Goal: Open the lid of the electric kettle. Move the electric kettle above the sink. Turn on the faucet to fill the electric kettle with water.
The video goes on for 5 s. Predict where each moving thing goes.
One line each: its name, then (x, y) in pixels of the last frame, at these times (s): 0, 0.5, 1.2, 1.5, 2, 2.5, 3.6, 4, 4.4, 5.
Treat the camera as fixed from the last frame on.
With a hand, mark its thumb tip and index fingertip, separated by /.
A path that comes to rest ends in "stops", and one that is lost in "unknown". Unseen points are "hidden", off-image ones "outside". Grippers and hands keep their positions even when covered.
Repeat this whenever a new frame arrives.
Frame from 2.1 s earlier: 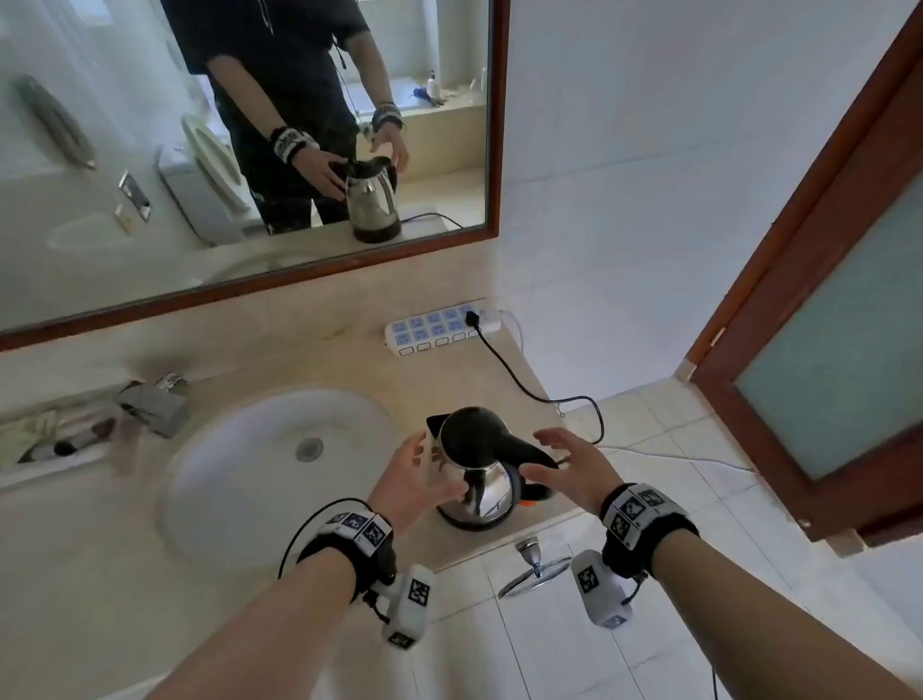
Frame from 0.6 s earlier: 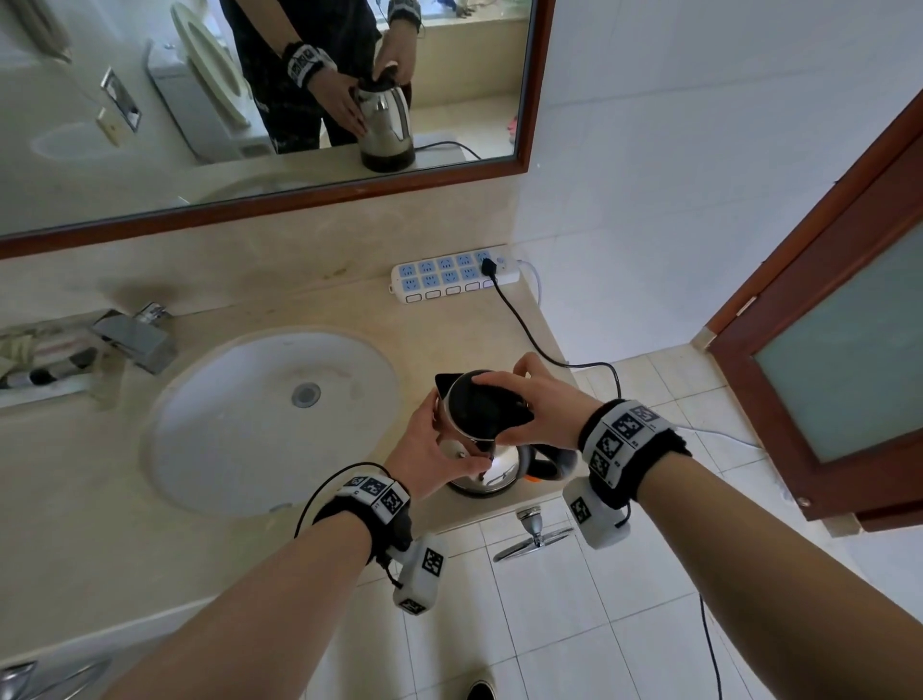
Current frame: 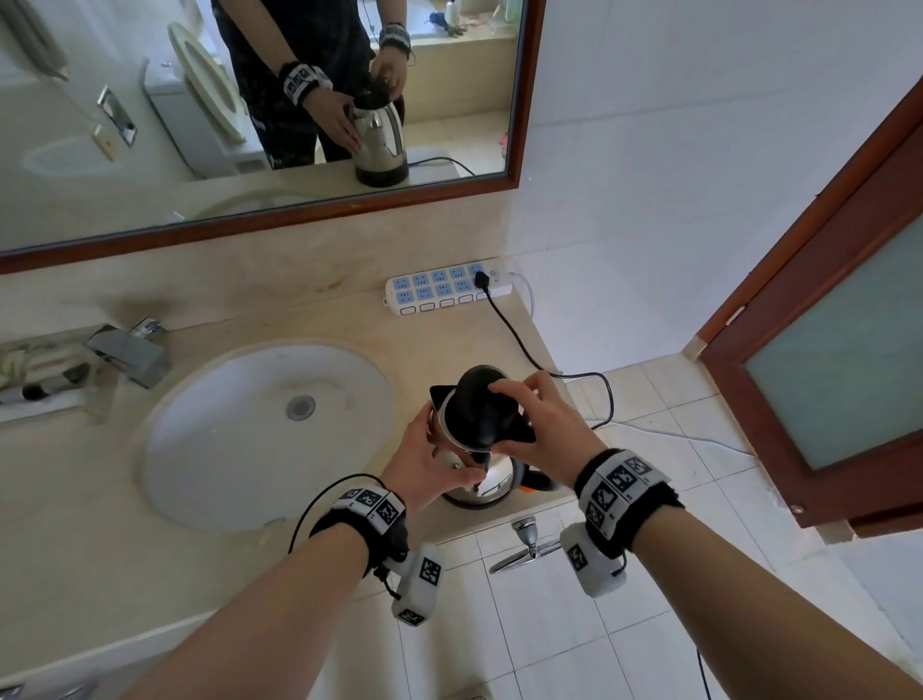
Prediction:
steel electric kettle with black lid: (483, 442) (482, 445) (477, 444) (476, 445) (454, 433) (283, 447) (189, 418) (196, 408) (181, 407) (165, 400)
left hand: (479, 473)/(449, 407) (479, 473)/(446, 413) (483, 476)/(440, 412) (484, 475)/(442, 409) (454, 476)/(399, 393) (309, 496)/(248, 415) (190, 456)/(182, 404) (203, 441)/(184, 401) (144, 420)/(154, 414) (143, 321)/(155, 310)
right hand: (495, 447)/(490, 387) (530, 402)/(525, 396) (515, 401)/(519, 415) (519, 412)/(515, 431) (499, 396)/(487, 404) (301, 402)/(326, 416) (208, 380)/(231, 402) (206, 358)/(230, 385) (198, 355)/(224, 378) (173, 347)/(219, 383)

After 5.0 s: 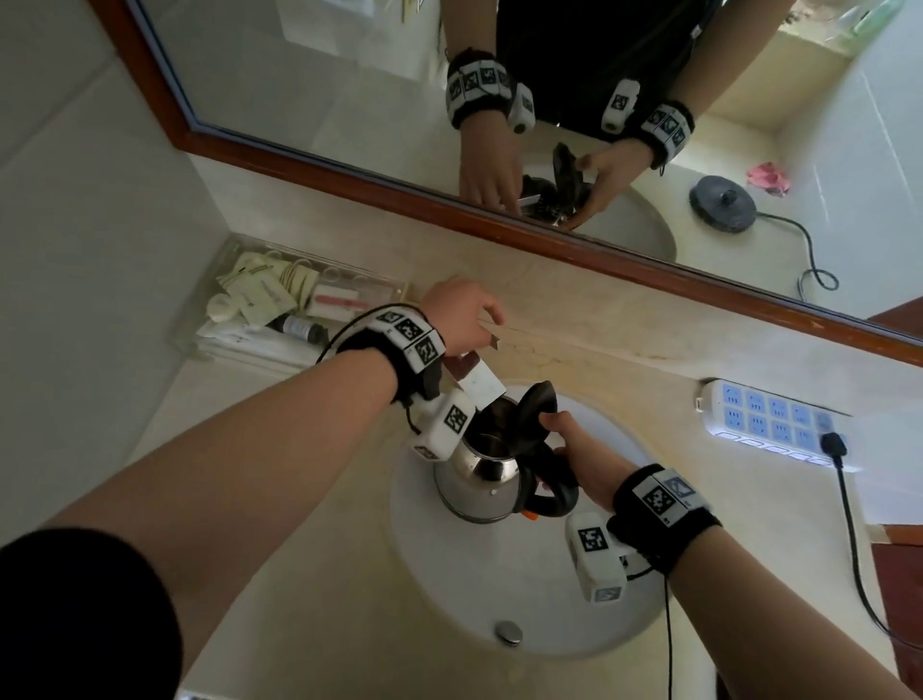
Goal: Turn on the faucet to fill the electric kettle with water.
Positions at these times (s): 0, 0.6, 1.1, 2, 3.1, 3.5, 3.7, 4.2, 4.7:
left hand: (486, 336)/(501, 324) (492, 332)/(488, 328) (492, 327)/(484, 321) (492, 328)/(485, 321) (493, 326)/(486, 319) (493, 326)/(486, 319) (493, 327)/(486, 320) (488, 323)/(492, 321) (479, 314)/(493, 326)
right hand: (538, 415)/(530, 452) (532, 415)/(521, 450) (529, 408)/(524, 443) (530, 414)/(522, 444) (531, 417)/(523, 447) (534, 417)/(525, 440) stops

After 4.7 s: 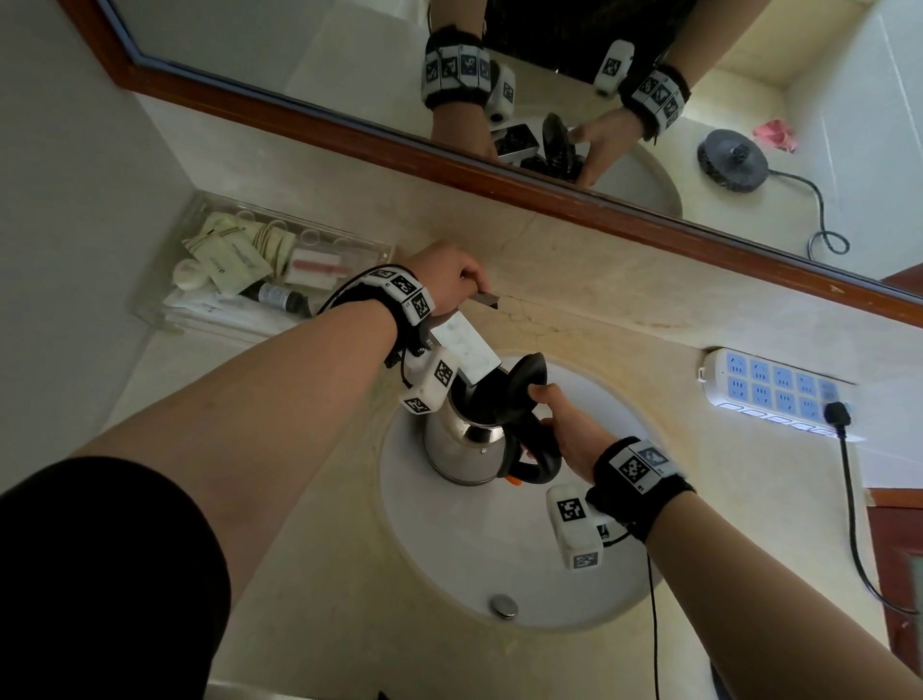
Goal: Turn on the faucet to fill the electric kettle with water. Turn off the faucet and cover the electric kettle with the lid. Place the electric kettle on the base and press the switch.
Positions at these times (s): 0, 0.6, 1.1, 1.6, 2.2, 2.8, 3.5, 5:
steel electric kettle with black lid: (472, 430) (475, 435) (493, 452) (508, 493) (537, 503) (545, 491) (727, 618) outside
left hand: (471, 279)/(486, 292) (465, 268)/(467, 263) (486, 429)/(465, 405) (543, 478)/(475, 397) (604, 514)/(519, 387) (558, 430)/(505, 371) (725, 517)/(715, 479) outside
right hand: (527, 386)/(517, 409) (532, 394)/(520, 417) (551, 418)/(534, 439) (572, 452)/(549, 469) (569, 551)/(588, 477) (590, 535)/(605, 460) outside/(809, 608) outside

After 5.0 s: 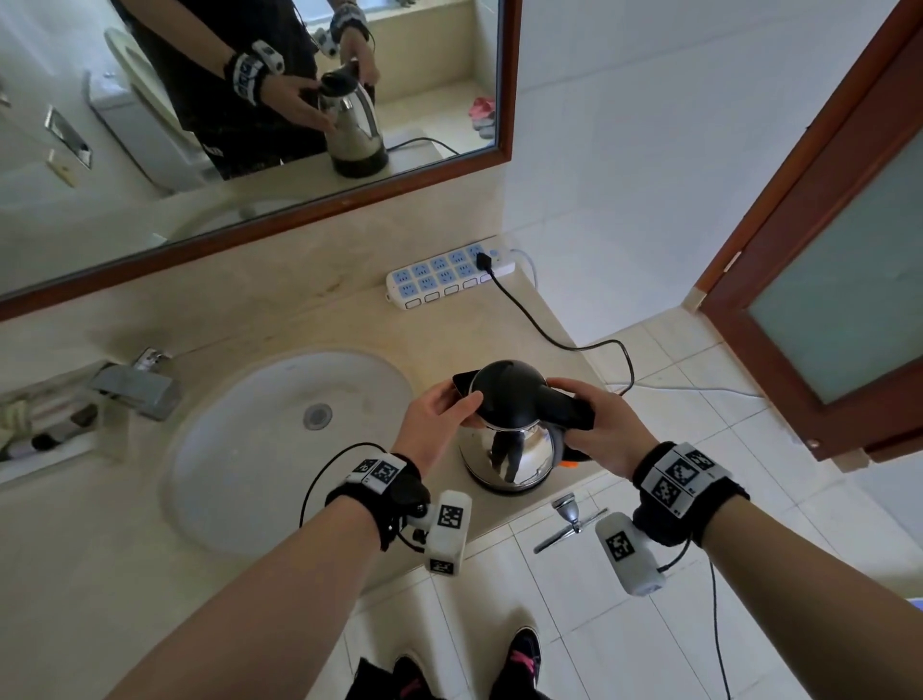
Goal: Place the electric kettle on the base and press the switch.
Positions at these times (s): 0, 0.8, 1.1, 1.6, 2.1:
right hand: (554, 430)/(540, 385) (549, 442)/(540, 394) (581, 470)/(590, 439) (567, 505)/(556, 458) (572, 524)/(566, 452)

